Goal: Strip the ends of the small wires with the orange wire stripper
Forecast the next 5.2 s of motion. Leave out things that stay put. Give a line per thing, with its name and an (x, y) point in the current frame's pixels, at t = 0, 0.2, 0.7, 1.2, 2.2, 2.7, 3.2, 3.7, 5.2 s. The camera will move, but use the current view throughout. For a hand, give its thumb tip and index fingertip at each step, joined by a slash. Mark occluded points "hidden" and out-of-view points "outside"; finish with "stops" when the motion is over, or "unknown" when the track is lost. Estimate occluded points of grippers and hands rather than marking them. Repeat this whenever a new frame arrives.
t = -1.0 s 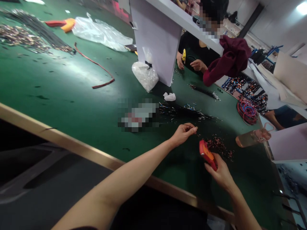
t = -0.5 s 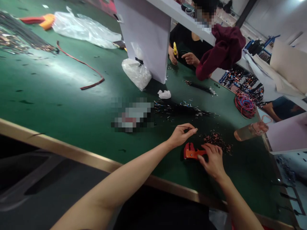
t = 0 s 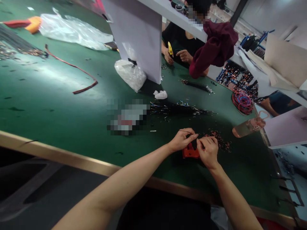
orange and red wire stripper: (192, 153) (192, 153) (193, 153) (193, 150) (217, 144) (216, 145) (213, 144) (211, 142) (211, 147)
short thin black wire: (189, 132) (189, 129) (184, 125) (184, 125) (190, 129) (199, 137) (197, 139) (197, 137) (198, 130)
left hand: (198, 135)/(195, 140) (195, 129)/(191, 135) (191, 124)/(187, 129) (191, 123)/(186, 127) (197, 128)/(193, 132) (209, 136)/(207, 141) (208, 138)/(206, 142) (207, 137)/(205, 142) (206, 130)/(201, 133)
right hand: (198, 140)/(196, 144) (201, 145)/(199, 151) (199, 159)/(200, 148) (198, 156)/(198, 146) (213, 153)/(209, 147) (211, 152)/(208, 148) (207, 152)/(206, 149) (207, 148)/(206, 151) (209, 157)/(202, 152)

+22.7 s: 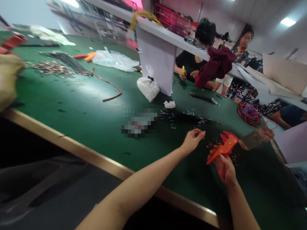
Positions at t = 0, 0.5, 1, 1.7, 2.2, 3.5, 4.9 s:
orange and red wire stripper: (224, 148) (215, 152) (216, 152) (212, 152) (204, 157) (201, 162) (209, 153)
short thin black wire: (199, 132) (199, 131) (200, 131) (199, 130) (196, 127) (198, 131) (192, 126)
left hand: (208, 132)/(204, 137) (208, 132)/(204, 135) (208, 132)/(205, 136) (207, 131)/(203, 135) (203, 126)/(200, 131) (206, 131)/(203, 137) (200, 125)/(199, 128)
right hand: (220, 155)/(216, 149) (213, 161)/(206, 155) (211, 160)/(209, 160) (209, 160)/(206, 162) (204, 165)/(205, 154) (213, 156)/(210, 157) (215, 160)/(212, 154)

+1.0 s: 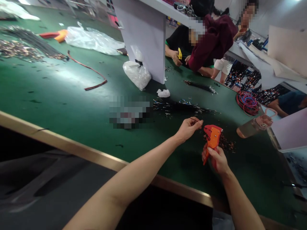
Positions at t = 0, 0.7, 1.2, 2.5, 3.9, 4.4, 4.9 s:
orange and red wire stripper: (213, 141) (209, 141) (200, 146) (198, 151) (206, 142) (206, 131) (203, 133)
short thin black wire: (196, 120) (195, 119) (191, 116) (194, 120) (187, 116) stops
left hand: (205, 121)/(201, 126) (204, 120)/(200, 124) (199, 115)/(196, 120) (203, 120)/(199, 126) (196, 114)/(195, 117) stops
right hand: (208, 149)/(205, 149) (205, 149)/(203, 151) (201, 153)/(202, 143) (210, 145)/(207, 146) (212, 148)/(209, 143) (198, 136)/(197, 134) (197, 137)/(195, 137)

